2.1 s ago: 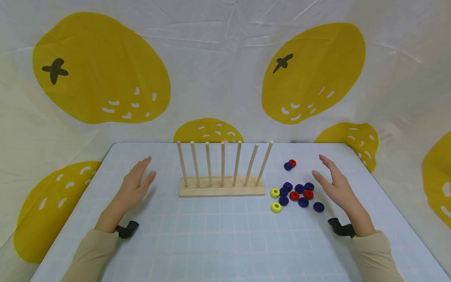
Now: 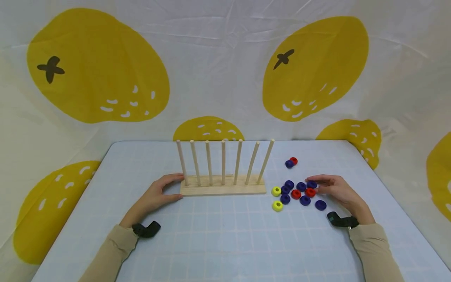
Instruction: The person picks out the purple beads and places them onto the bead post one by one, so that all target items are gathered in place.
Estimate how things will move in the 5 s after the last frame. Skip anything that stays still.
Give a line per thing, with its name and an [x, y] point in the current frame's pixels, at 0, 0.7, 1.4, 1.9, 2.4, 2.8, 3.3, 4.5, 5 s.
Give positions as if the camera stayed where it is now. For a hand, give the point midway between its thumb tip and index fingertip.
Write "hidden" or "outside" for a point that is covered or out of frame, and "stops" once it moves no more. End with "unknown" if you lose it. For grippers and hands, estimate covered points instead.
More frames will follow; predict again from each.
purple bead: [311, 184] [314, 182] [314, 170] [311, 162] [306, 153] [299, 146] [284, 140] [236, 127] [212, 120]
right hand: [313, 186] [314, 183] [314, 170] [311, 161] [306, 152] [299, 146] [284, 140] [233, 127] [209, 119]

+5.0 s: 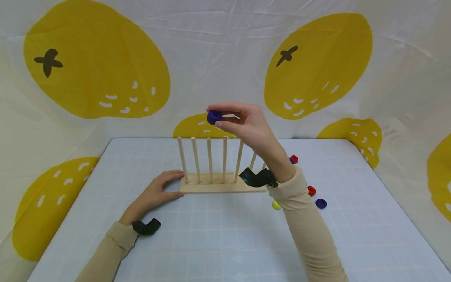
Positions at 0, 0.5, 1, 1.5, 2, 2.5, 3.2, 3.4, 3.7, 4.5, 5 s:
purple bead: [214, 118] [192, 117] [181, 124] [178, 130] [179, 140] [181, 146] [188, 181] stops
right hand: [212, 116] [189, 116] [178, 123] [175, 130] [176, 139] [175, 144] [178, 129] [183, 126] [192, 131] [226, 152] [256, 161]

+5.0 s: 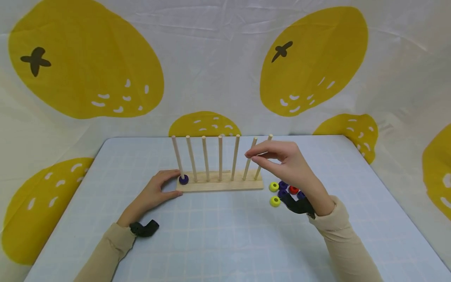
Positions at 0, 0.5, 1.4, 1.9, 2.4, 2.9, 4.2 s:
purple bead: [317, 201] [317, 201] [317, 201] [317, 201] [317, 201] [316, 201] [322, 192]
right hand: [251, 160] [283, 163] [324, 179] [318, 193] [316, 199] [315, 201] [321, 191]

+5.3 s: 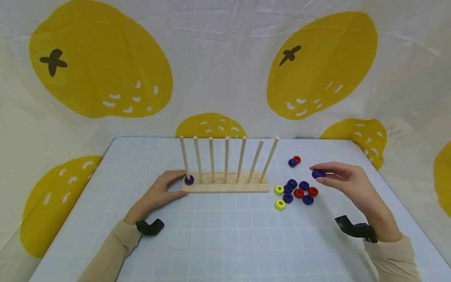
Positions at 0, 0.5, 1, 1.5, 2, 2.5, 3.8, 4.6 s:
purple bead: [319, 174] [314, 166] [305, 157] [294, 149] [277, 140] [255, 131] [197, 123] [183, 134]
right hand: [317, 173] [312, 166] [303, 156] [292, 149] [275, 139] [253, 131] [191, 123] [177, 133]

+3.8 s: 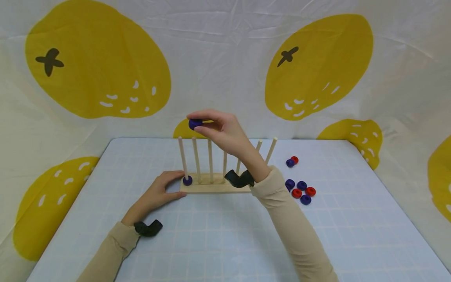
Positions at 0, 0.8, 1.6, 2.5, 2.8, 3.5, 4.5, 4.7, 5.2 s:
purple bead: [196, 124] [181, 134] [182, 144] [187, 178] stops
right hand: [190, 124] [176, 134] [175, 143] [180, 127] [186, 121] [207, 132] [266, 148] [281, 144] [309, 135]

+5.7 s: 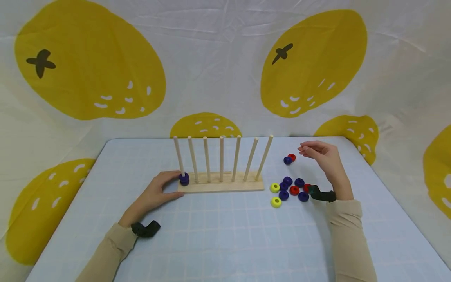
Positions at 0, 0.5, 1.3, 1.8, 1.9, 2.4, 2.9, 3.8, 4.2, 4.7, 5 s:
purple bead: [300, 183] [300, 183] [299, 182] [299, 182] [298, 181] [298, 179] [299, 177] [297, 170] [296, 168] [293, 165] [289, 164]
right hand: [304, 146] [302, 169] [299, 182] [298, 182] [298, 182] [298, 178] [298, 177] [296, 170] [294, 168] [292, 164] [288, 164]

